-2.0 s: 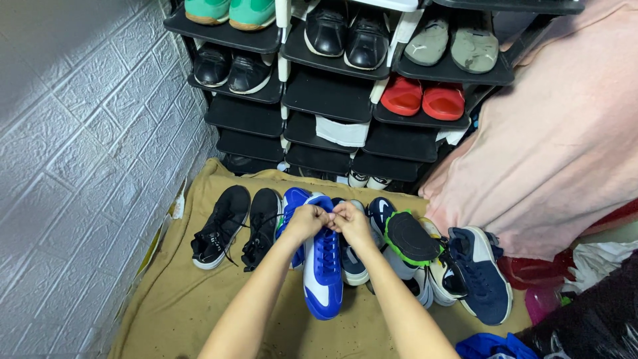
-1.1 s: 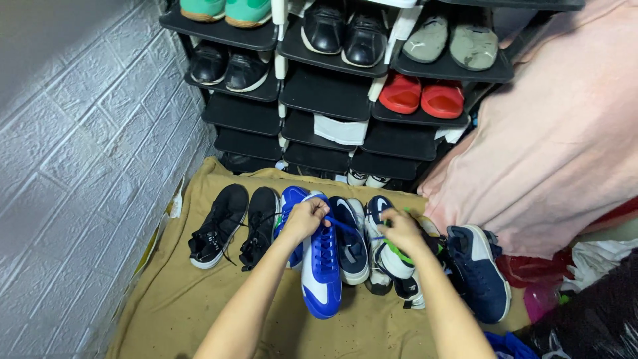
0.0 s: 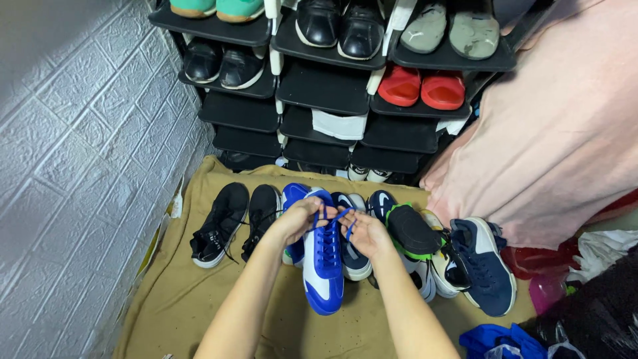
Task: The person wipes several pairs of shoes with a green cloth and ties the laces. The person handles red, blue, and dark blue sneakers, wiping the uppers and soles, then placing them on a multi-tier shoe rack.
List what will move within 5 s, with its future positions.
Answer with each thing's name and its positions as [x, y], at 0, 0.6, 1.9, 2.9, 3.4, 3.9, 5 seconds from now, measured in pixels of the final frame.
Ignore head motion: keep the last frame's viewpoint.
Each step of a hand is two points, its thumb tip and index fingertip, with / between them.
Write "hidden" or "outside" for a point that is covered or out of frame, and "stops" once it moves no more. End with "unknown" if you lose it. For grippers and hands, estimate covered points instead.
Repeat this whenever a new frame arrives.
blue and white sneaker: [323, 257] [323, 260] [322, 263] [323, 261] [322, 259] [325, 257] [330, 161]
green and black cloth: [413, 231] [413, 231] [413, 231] [413, 231] [413, 231] [413, 231] [391, 157]
left hand: [321, 201]/[329, 206] [332, 215]/[334, 214] [333, 213]/[333, 211] [323, 213]/[327, 212] [308, 210]/[314, 205] [313, 213]/[317, 204] [365, 204]/[368, 185]
right hand: [356, 213]/[350, 212] [346, 209]/[344, 210] [333, 220]/[341, 215] [338, 217]/[338, 219] [360, 220]/[355, 218] [361, 221]/[351, 220] [360, 184]/[359, 149]

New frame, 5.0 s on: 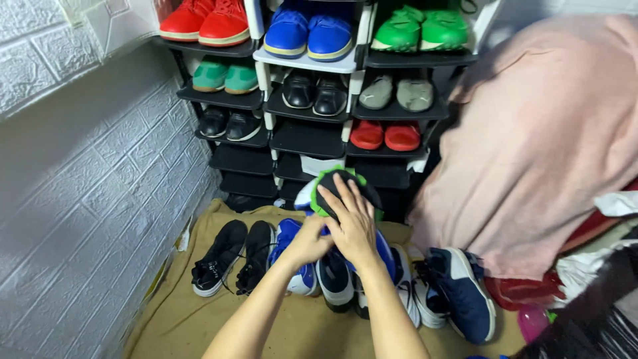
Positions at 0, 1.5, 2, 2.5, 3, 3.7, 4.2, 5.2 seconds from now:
blue and white sneaker: [309, 201] [344, 218] [345, 181] [314, 169] [314, 192] [353, 215] [337, 217] [317, 222]
green and black cloth: [344, 193] [422, 192] [343, 220] [330, 191] [366, 235] [407, 191] [357, 226] [356, 235]
left hand: [339, 237]/[340, 221] [332, 226]/[342, 220] [312, 221]/[336, 213] [304, 217]/[325, 211] [298, 213]/[317, 200] [337, 243]/[341, 235] [335, 230]/[347, 229] [325, 221]/[317, 223]
right hand: [329, 218]/[324, 190] [392, 194]/[395, 186] [329, 245]/[332, 218] [331, 220]/[330, 182] [377, 237]/[358, 226] [413, 187]/[400, 180] [344, 248]/[340, 228] [344, 252]/[352, 224]

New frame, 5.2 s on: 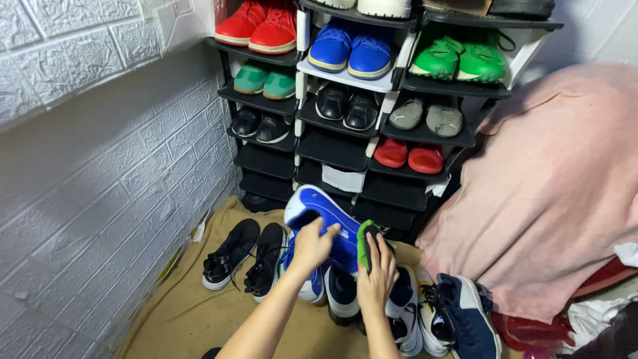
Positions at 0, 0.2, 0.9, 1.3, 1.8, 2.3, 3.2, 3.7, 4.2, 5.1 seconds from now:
blue and white sneaker: [334, 227] [333, 220] [360, 209] [343, 228] [318, 226] [351, 175] [352, 158] stops
blue and white sneaker: [297, 267] [297, 267] [297, 267] [297, 267] [297, 267] [297, 267] [297, 267] [310, 264] [305, 270] [311, 239]
green and black cloth: [371, 244] [366, 230] [362, 246] [391, 266] [354, 284] [365, 213] [353, 179] [401, 253] [388, 281] [383, 280]
left hand: [341, 227]/[333, 228] [352, 234]/[350, 242] [320, 233]/[339, 227] [302, 203]/[313, 211] [305, 188]/[310, 206] [286, 192]/[285, 197] [310, 225]/[312, 227] [327, 279]/[315, 288] [315, 288]/[306, 272] [304, 227]/[302, 220]
right hand: [356, 260]/[366, 233] [361, 236]/[364, 218] [349, 265]/[352, 246] [407, 247]/[410, 232] [353, 276]/[351, 251] [374, 204]/[382, 197] [372, 175]/[373, 174] [409, 271]/[407, 257] [386, 282]/[390, 267] [350, 258]/[371, 252]

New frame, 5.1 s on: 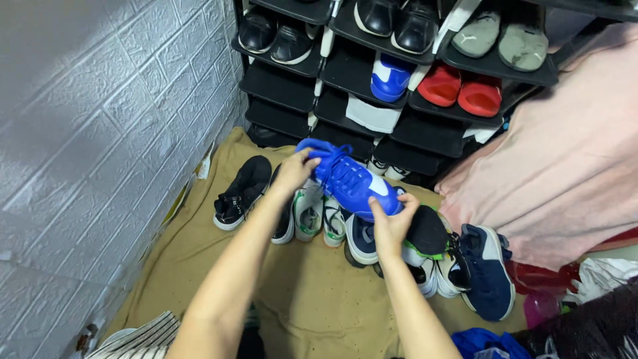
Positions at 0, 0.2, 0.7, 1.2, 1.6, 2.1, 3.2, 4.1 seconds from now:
blue and white sneaker: [349, 181] [375, 174] [363, 211] [359, 214] [370, 218] [376, 218] [369, 228] [372, 229]
left hand: [320, 161]/[318, 152] [331, 156]/[324, 149] [344, 196]/[335, 189] [352, 211]/[338, 179] [362, 221]/[356, 181] [367, 213]/[369, 184] [371, 213]/[376, 205] [386, 202]/[382, 211]
right hand: [374, 198]/[399, 194] [403, 194]/[426, 197] [370, 246]/[385, 257] [379, 243]/[385, 251] [374, 199]/[380, 186] [382, 200]/[385, 197] [379, 201]/[379, 193] [409, 207]/[407, 198]

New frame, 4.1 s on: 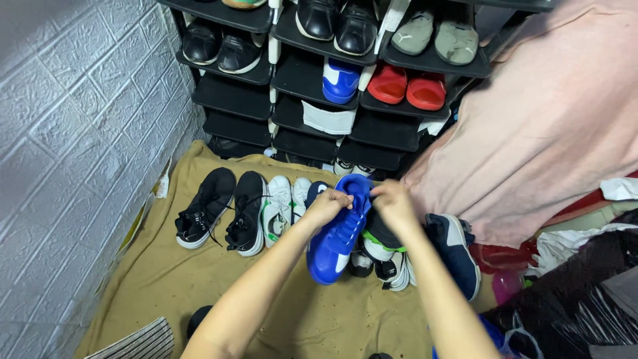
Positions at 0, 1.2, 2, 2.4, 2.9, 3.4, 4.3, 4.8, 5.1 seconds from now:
blue and white sneaker: [340, 229] [344, 221] [339, 228] [341, 224] [337, 220] [330, 220] [332, 219] [341, 221] [344, 223]
left hand: [353, 201]/[350, 211] [359, 213]/[359, 220] [324, 200]/[332, 193] [336, 202]/[336, 194] [330, 197]/[336, 196] [336, 196]/[338, 199] [339, 197]/[341, 200] [337, 200]/[344, 201] [342, 211]/[349, 197]
right hand: [376, 203]/[373, 195] [438, 149]/[429, 145] [420, 139]/[410, 128] [375, 185]/[374, 183] [349, 207]/[349, 205] [346, 206]/[346, 204] [344, 207]/[345, 202] [345, 209]/[362, 189] [361, 198]/[355, 201]

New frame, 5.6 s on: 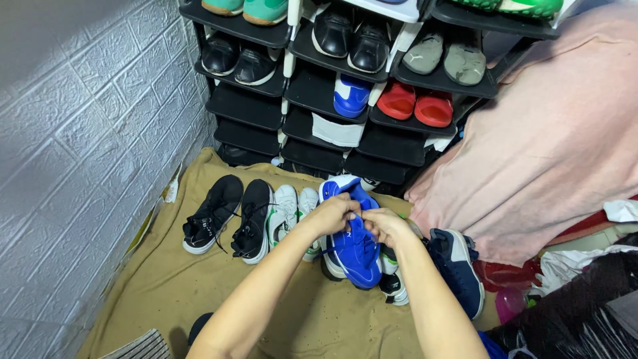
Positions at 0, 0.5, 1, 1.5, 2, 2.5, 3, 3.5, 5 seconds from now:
left hand: [354, 218]/[359, 217] [346, 217]/[349, 211] [344, 218]/[346, 215] [344, 214]/[336, 212] [338, 214]/[331, 209] [337, 213]/[346, 205] [341, 215]/[354, 209] [342, 216]/[356, 207] [347, 220]/[355, 211]
right hand: [361, 211]/[362, 218] [385, 190]/[381, 188] [464, 149]/[461, 145] [338, 235]/[351, 240] [401, 212]/[397, 216] [480, 176]/[476, 167] [383, 213]/[377, 210] [369, 212]/[367, 207] [358, 219]/[357, 206]

